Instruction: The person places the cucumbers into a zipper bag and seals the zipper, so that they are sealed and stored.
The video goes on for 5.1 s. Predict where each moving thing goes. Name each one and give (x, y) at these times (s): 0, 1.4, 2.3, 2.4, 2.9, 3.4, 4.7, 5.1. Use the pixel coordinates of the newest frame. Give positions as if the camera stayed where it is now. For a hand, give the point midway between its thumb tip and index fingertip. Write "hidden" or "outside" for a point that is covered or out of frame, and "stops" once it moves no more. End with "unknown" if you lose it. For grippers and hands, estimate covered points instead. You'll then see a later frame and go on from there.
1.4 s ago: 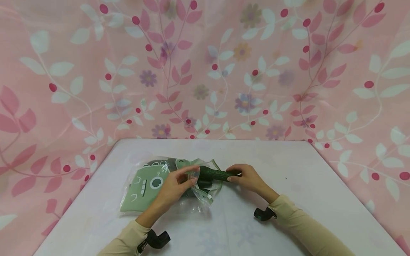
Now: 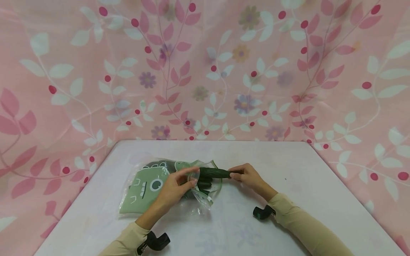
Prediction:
dark green cucumber: (205, 172) (179, 168) stops
left hand: (196, 177) (197, 177) (196, 177) (196, 177) (197, 176) (200, 179) (213, 221) (212, 230)
right hand: (227, 175) (208, 173) (218, 167) (218, 164) (209, 161) (216, 160) stops

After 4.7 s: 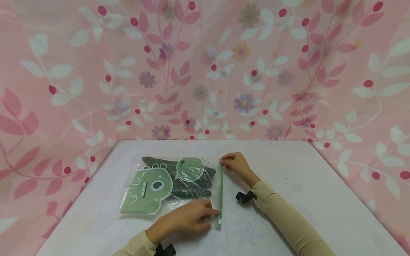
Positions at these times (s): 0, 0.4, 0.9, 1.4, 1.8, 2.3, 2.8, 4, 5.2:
left hand: (214, 221) (212, 230) (208, 223) (210, 222) (212, 222) (215, 224) (212, 226) stops
right hand: (219, 161) (219, 161) (223, 172) (220, 211) (217, 222) (217, 221) (217, 212) (217, 189) (215, 177)

